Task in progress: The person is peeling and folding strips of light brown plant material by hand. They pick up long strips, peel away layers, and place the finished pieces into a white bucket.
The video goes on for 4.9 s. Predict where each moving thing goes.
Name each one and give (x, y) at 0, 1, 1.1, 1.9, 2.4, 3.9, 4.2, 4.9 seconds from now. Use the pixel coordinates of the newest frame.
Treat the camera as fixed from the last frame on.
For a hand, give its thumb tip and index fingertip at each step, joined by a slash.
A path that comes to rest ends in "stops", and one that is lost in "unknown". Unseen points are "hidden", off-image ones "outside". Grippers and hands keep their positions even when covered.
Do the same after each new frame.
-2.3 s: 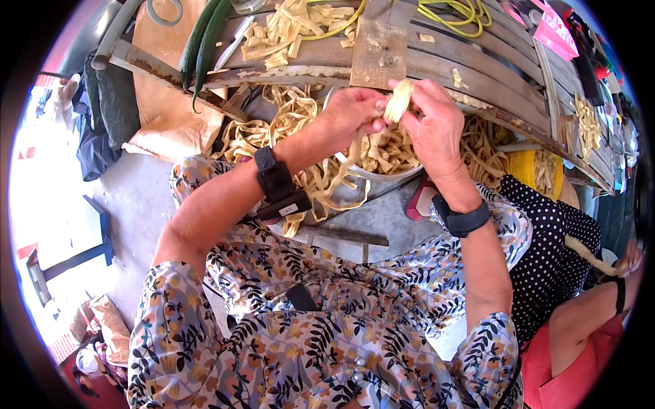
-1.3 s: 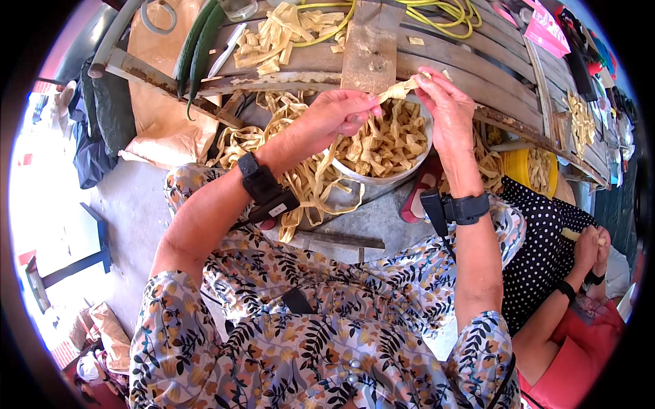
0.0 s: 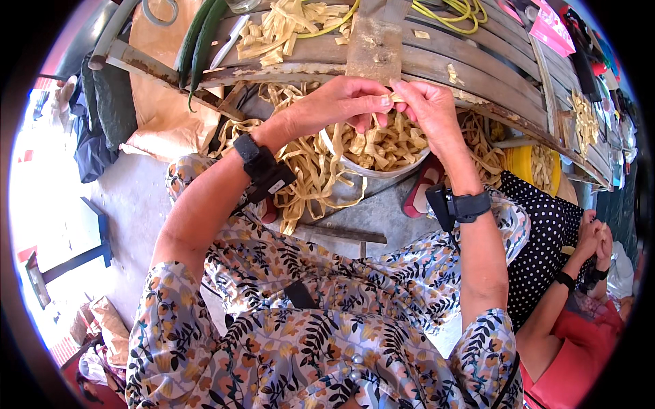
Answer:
long pale yellow strip: (391, 99) (377, 95) (377, 96) (379, 41) (378, 19) (375, 89) (384, 85) (381, 91)
knotted pale yellow piece: (399, 97) (399, 78) (402, 80) (428, 42) (422, 27) hidden hidden hidden
left hand: (392, 103)/(392, 114) (377, 98)/(377, 110) (375, 99)/(375, 111) (360, 40)/(362, 49) (360, 17)/(363, 25) (374, 94)/(383, 97) (374, 95)/(378, 93) (372, 94)/(372, 95)
right hand: (396, 82)/(393, 101) (382, 90)/(383, 86) (381, 92)/(382, 88) (415, 39)/(412, 41) (412, 20)/(409, 21) (396, 91)/(393, 84) (395, 92)/(392, 83) (401, 88)/(400, 85)

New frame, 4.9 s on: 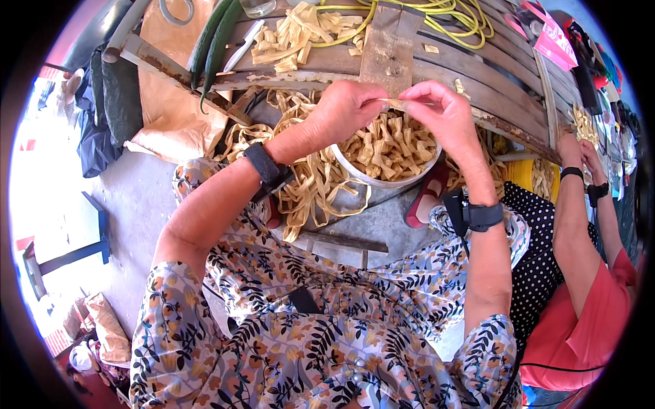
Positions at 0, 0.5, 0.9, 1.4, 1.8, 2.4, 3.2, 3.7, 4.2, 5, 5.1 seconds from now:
long pale yellow strip: (393, 103) (392, 123) (385, 123) (383, 116) (379, 133) (404, 115) (398, 111) (384, 101) (386, 106) (386, 100) (386, 96)
left hand: (384, 105)/(383, 106) (375, 122)/(379, 114) (359, 98)/(354, 107) (357, 101)/(364, 94) (356, 105)/(350, 113) (401, 141)/(408, 159) (397, 103)/(389, 110) (380, 88)/(390, 100) (383, 104)/(383, 121) (376, 101)/(375, 113) (374, 95)/(375, 106)
right hand: (412, 101)/(411, 98) (404, 116)/(406, 119) (387, 153)/(381, 152) (389, 155)/(374, 154) (381, 171)/(369, 158) (382, 142)/(380, 105) (391, 110)/(393, 114) (430, 80)/(426, 76) (396, 98)/(391, 93) (405, 94)/(400, 92) (406, 92)/(400, 90)

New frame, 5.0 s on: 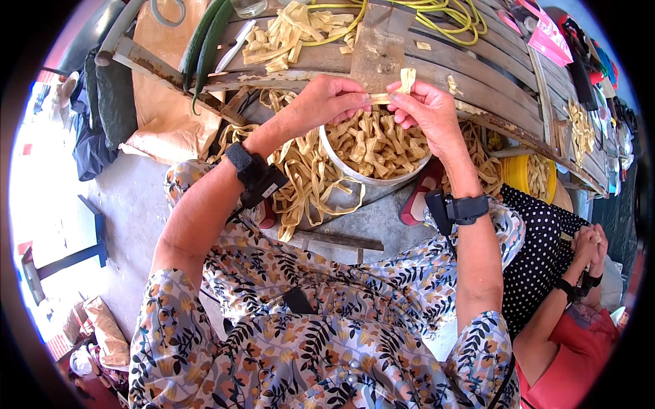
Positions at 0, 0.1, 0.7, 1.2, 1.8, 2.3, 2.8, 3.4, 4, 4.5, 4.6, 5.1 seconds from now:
long pale yellow strip: (377, 98) (376, 93) (376, 82) (380, 30) (368, 55) (389, 90) (386, 107) (395, 117) (371, 122) (383, 105) (381, 99) (394, 87)
knotted pale yellow piece: (405, 86) (407, 82) (408, 69) (418, 31) (408, 73) hidden hidden hidden hidden hidden hidden hidden
left hand: (366, 99)/(366, 111) (364, 93)/(365, 104) (364, 83)/(364, 94) (366, 29)/(367, 34) (363, 64)/(364, 61) (373, 98)/(379, 93) (373, 116)/(381, 101) (375, 101)/(376, 113) (386, 123)/(397, 129) (384, 96)/(378, 107) (386, 105)/(379, 100) (388, 82)/(392, 91)
right hand: (396, 92)/(390, 90) (397, 89)/(390, 87) (400, 72)/(391, 73) (414, 28)/(405, 32) (406, 78)/(408, 71) (414, 87)/(410, 79) (409, 96)/(406, 99) (380, 128)/(359, 120) (374, 134)/(379, 120) (376, 105)/(381, 110) (378, 109)/(379, 109) (423, 72)/(419, 67)

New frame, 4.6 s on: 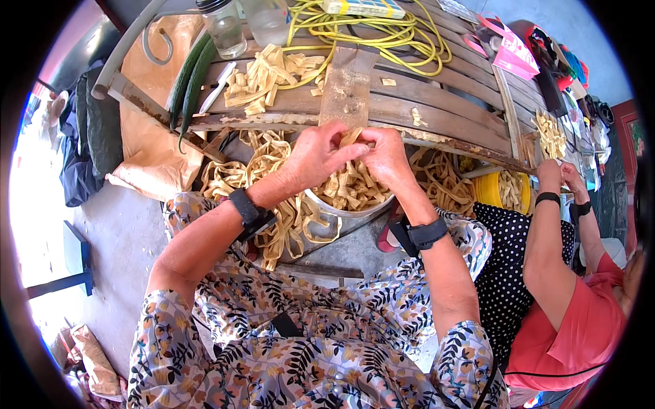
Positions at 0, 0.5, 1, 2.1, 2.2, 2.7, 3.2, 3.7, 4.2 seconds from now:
long pale yellow strip: (350, 137) (360, 126) (347, 139) (345, 141) (345, 140) (342, 138) (349, 113) (348, 74) (316, 82)
knotted pale yellow piece: hidden (373, 120) (367, 127) (365, 132) (365, 132) (358, 129) (384, 104) (383, 73) (380, 100)
left hand: (354, 143)/(348, 138) (355, 123)/(359, 130) (341, 137)/(340, 152) (341, 143)/(340, 154) (341, 142)/(340, 155) (337, 135)/(339, 149) (334, 116)/(338, 123) (338, 76)/(335, 79) (317, 80)/(323, 85)
right hand: (348, 146)/(349, 146) (387, 110)/(383, 105) (354, 134)/(349, 125) (344, 147)/(344, 136) (349, 145)/(347, 135) (366, 120)/(350, 128) (374, 106)/(373, 104) (372, 73)/(372, 73) (378, 98)/(374, 100)

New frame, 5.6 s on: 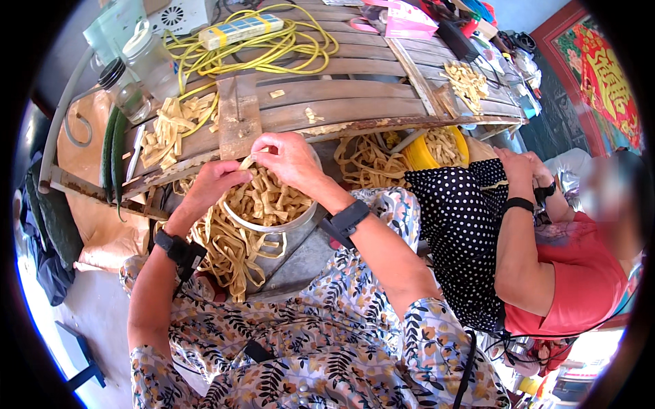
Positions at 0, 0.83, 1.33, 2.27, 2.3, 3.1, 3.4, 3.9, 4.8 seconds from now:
long pale yellow strip: (247, 163) (254, 196) (272, 156) (255, 155) (255, 156) (245, 164) (244, 170) (244, 172) (252, 170)
left hand: (245, 174)/(242, 181) (240, 190)/(235, 190) (238, 158)/(244, 165) (239, 152)/(249, 157) (240, 153)/(249, 158) (240, 167)/(250, 178) (242, 172)/(248, 186) (238, 172)/(240, 190) (251, 172)/(259, 182)
right hand: (258, 156)/(259, 153) (253, 197)/(254, 197) (263, 172)/(240, 173) (248, 160)/(253, 158) (248, 161)/(252, 162) (263, 137)/(260, 136) (247, 163)/(247, 160) (248, 170)/(248, 160) (260, 143)/(254, 146)

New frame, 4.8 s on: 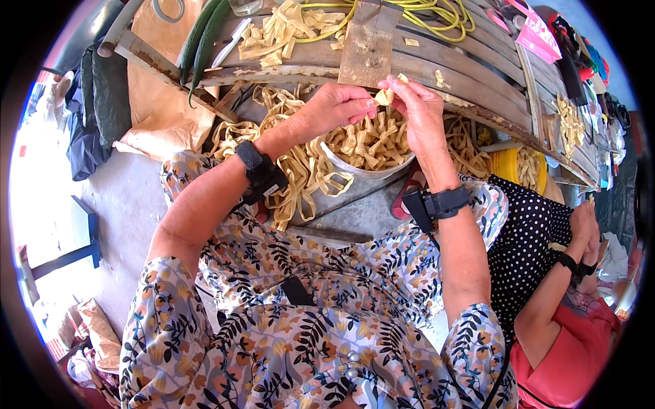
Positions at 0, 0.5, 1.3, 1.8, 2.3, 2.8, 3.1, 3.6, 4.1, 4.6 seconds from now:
long pale yellow strip: (372, 102) (364, 101) (369, 66) (372, 30) (336, 33) (391, 91) (381, 86) (378, 123) (375, 125) (372, 109)
knotted pale yellow piece: (386, 95) (382, 86) (408, 60) (410, 37) (409, 49) hidden hidden hidden hidden hidden
left hand: (372, 104)/(374, 117) (365, 104)/(365, 117) (351, 71)/(356, 78) (360, 29)/(358, 30) (329, 33)/(331, 33) (383, 95)/(386, 98) (360, 92)/(367, 95) (366, 121)/(366, 117) (354, 108)/(355, 112) (350, 84)/(350, 98)
right hand: (393, 79)/(384, 79) (370, 98)/(368, 90) (398, 61)/(397, 60) (399, 33)/(398, 33) (402, 52)/(401, 52) (396, 94)/(392, 86) (399, 88)/(393, 77) (373, 118)/(370, 125) (373, 130)/(348, 134) (373, 124)/(345, 114)

